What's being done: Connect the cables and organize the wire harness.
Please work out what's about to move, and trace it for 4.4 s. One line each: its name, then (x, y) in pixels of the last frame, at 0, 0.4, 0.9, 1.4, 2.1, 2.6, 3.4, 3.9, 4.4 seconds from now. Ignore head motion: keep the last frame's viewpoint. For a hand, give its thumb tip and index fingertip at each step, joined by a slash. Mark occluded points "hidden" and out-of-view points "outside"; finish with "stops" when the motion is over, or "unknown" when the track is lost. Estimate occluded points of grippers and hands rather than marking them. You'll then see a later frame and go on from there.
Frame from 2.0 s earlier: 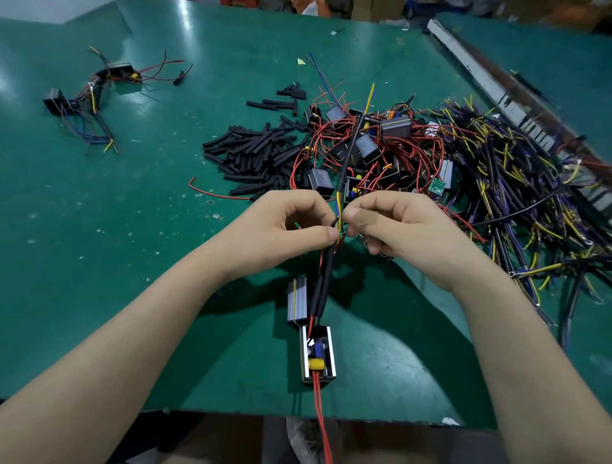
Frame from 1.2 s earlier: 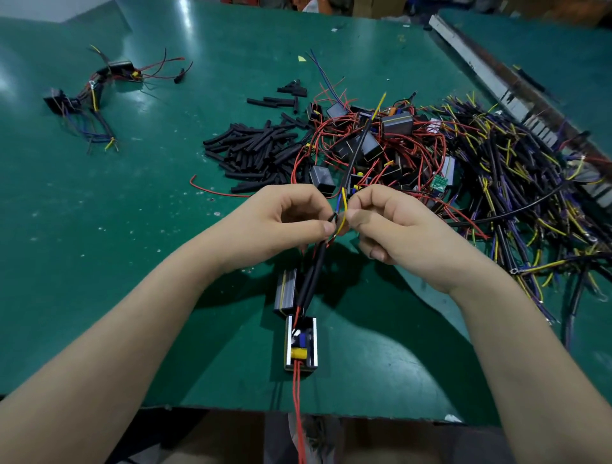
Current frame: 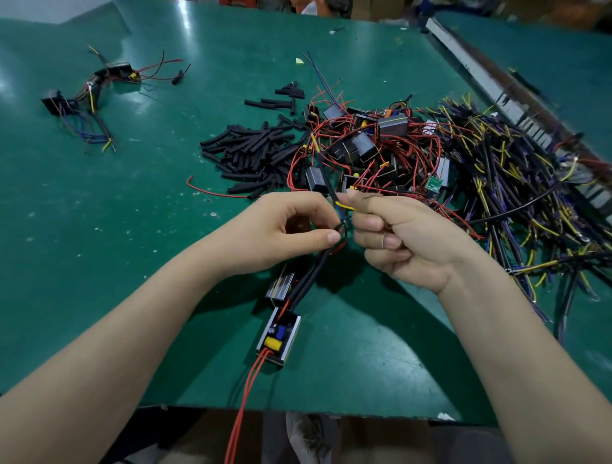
wire harness with black cable, two metal modules and red leads: (327, 251) (327, 257) (323, 247) (329, 238) (340, 220) (340, 214) (339, 204) stops
left hand: (339, 235)/(337, 235) (344, 246)/(337, 246) (340, 232)/(328, 232) (325, 261)/(317, 254) (341, 233)/(350, 219) (333, 228)/(345, 210) (336, 206)/(346, 204) (335, 211)/(336, 202) (328, 206)/(332, 202)
right hand: (344, 197)/(337, 196) (348, 205)/(351, 207) (358, 195)/(341, 196) (367, 185)/(352, 184) (366, 176)/(354, 176) (356, 177)/(351, 174) (350, 184)/(341, 183) (345, 197)/(342, 201) (349, 189)/(331, 194)

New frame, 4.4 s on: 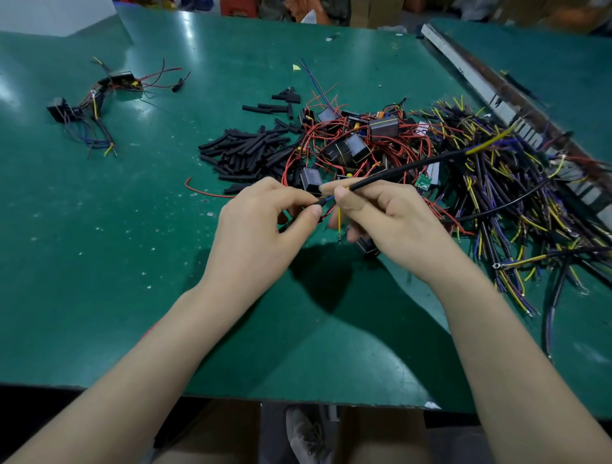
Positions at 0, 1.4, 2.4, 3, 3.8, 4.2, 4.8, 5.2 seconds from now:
wire harness with black cable, two metal modules and red leads: (323, 204) (325, 189) (325, 188) (321, 201) (320, 208) (321, 212) (320, 200) (322, 200)
left hand: (317, 205)/(321, 201) (320, 191)/(320, 193) (328, 183)/(318, 177) (309, 193)/(310, 192) (309, 197)/(316, 197) (314, 208)/(316, 207) (311, 189)/(313, 192) (312, 190)/(314, 192)
right hand: (337, 188)/(320, 194) (339, 176)/(320, 172) (336, 180)/(332, 185) (336, 182)/(339, 182) (330, 205)/(326, 212) (328, 205)/(323, 203) (329, 193)/(337, 180) (333, 187)/(340, 176)

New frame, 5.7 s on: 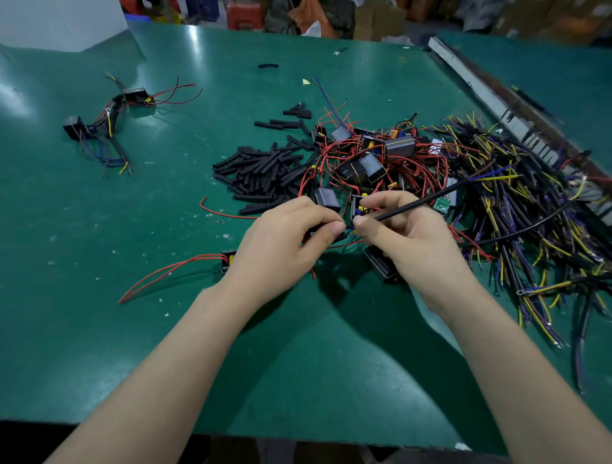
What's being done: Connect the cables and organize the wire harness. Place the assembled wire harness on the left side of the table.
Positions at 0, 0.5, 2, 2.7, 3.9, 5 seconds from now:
wire harness with black cable, two metal modules and red leads: (344, 230) (349, 214) (346, 214) (347, 221) (363, 180) (370, 180)
left hand: (339, 220)/(343, 219) (324, 219)/(324, 217) (300, 181)/(315, 188) (300, 258)/(287, 212) (252, 175)/(271, 168) (281, 200)/(289, 188)
right hand: (353, 216)/(360, 204) (388, 191)/(401, 184) (388, 194)/(399, 182) (434, 174)/(397, 202) (470, 161)/(456, 158) (477, 158)/(460, 155)

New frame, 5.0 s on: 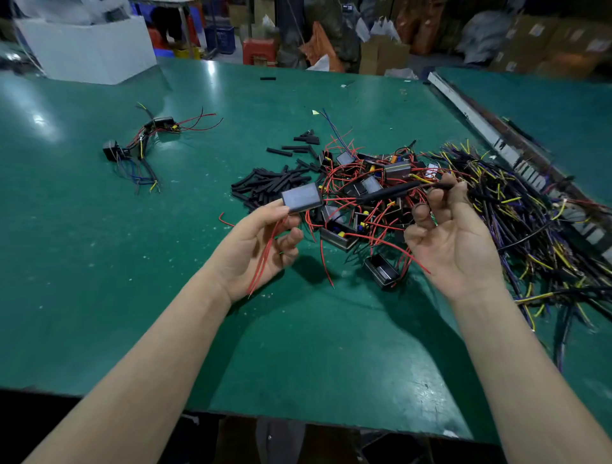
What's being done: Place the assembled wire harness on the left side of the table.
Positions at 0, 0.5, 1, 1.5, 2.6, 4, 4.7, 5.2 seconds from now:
wire harness with black cable, two metal modules and red leads: (367, 197) (367, 197) (355, 209) (339, 205) (295, 191) (250, 195) (251, 189) (253, 189)
left hand: (291, 213)/(298, 203) (287, 200)/(298, 221) (311, 216)/(335, 234) (298, 211)/(308, 214) (288, 195)/(296, 189) (230, 163)/(239, 185) (236, 165)/(256, 176) (231, 167)/(257, 170)
right hand: (457, 181)/(443, 178) (458, 182)/(445, 181) (432, 184)/(417, 183) (411, 196)/(400, 197) (352, 141)/(336, 143) (291, 192)/(296, 191) (302, 192)/(298, 188) (304, 196)/(303, 186)

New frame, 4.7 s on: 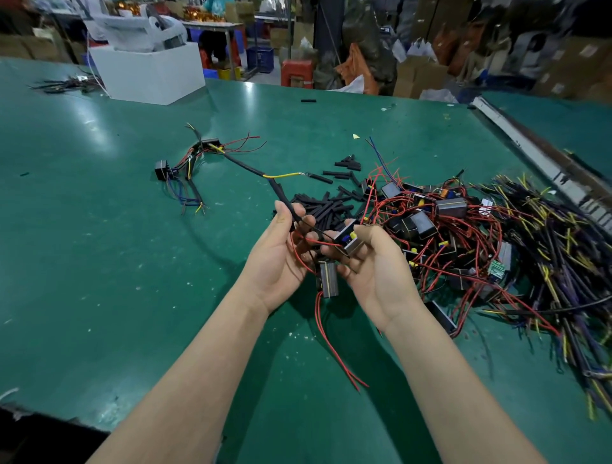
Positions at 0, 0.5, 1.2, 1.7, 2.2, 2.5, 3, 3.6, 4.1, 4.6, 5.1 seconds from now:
wire harness with black cable, two metal modules and red leads: (297, 224) (299, 223) (302, 222) (298, 223) (298, 223) (297, 224) (298, 226) (294, 227) (278, 231) (297, 230) (285, 220)
left hand: (284, 199)/(304, 211) (278, 199)/(305, 204) (288, 203)/(307, 201) (283, 201)/(297, 205) (283, 202)/(296, 207) (282, 202)/(297, 208) (283, 203)/(299, 208) (284, 205)/(296, 208) (269, 200)/(276, 208) (296, 208)/(316, 214) (291, 215)/(307, 221)
right hand: (350, 228)/(346, 225) (351, 233)/(352, 223) (367, 226)/(358, 218) (362, 222)/(349, 222) (358, 228)/(357, 212) (361, 231)/(359, 215) (367, 230)/(374, 212) (334, 236)/(354, 210) (286, 277)/(330, 214) (298, 266)/(338, 214) (304, 258)/(318, 237)

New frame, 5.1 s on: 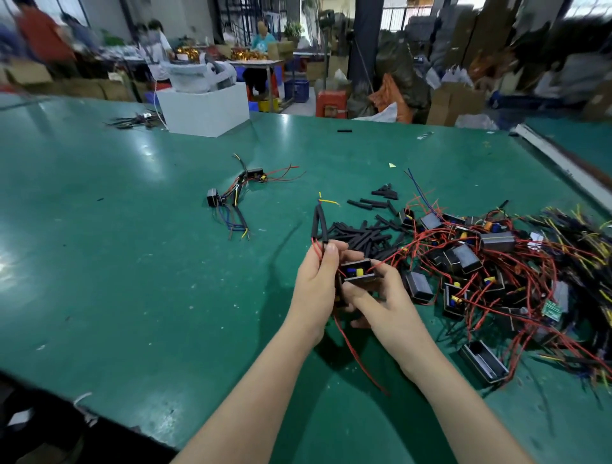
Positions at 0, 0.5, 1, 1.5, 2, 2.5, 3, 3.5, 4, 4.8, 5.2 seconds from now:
wire harness with black cable, two metal modules and red leads: (327, 249) (326, 249) (308, 241) (297, 196) (349, 246) (353, 244) (347, 248) (349, 249) (342, 244) (311, 241) (281, 219)
left hand: (333, 244)/(348, 250) (331, 243)/(345, 249) (310, 235)/(324, 236) (301, 186)/(314, 184) (346, 232)/(369, 231) (346, 250)/(373, 236) (339, 240)/(370, 233) (337, 239)/(368, 232) (333, 236)/(364, 231) (306, 221)/(317, 231) (269, 195)/(280, 211)
right hand: (344, 286)/(358, 266) (345, 283)/(374, 248) (345, 293)/(367, 244) (342, 270)/(352, 253) (375, 258)/(375, 261) (398, 255)/(410, 239) (393, 251)/(401, 246) (386, 270)/(392, 257) (382, 263)/(395, 253) (351, 306)/(330, 306) (347, 306)/(331, 306)

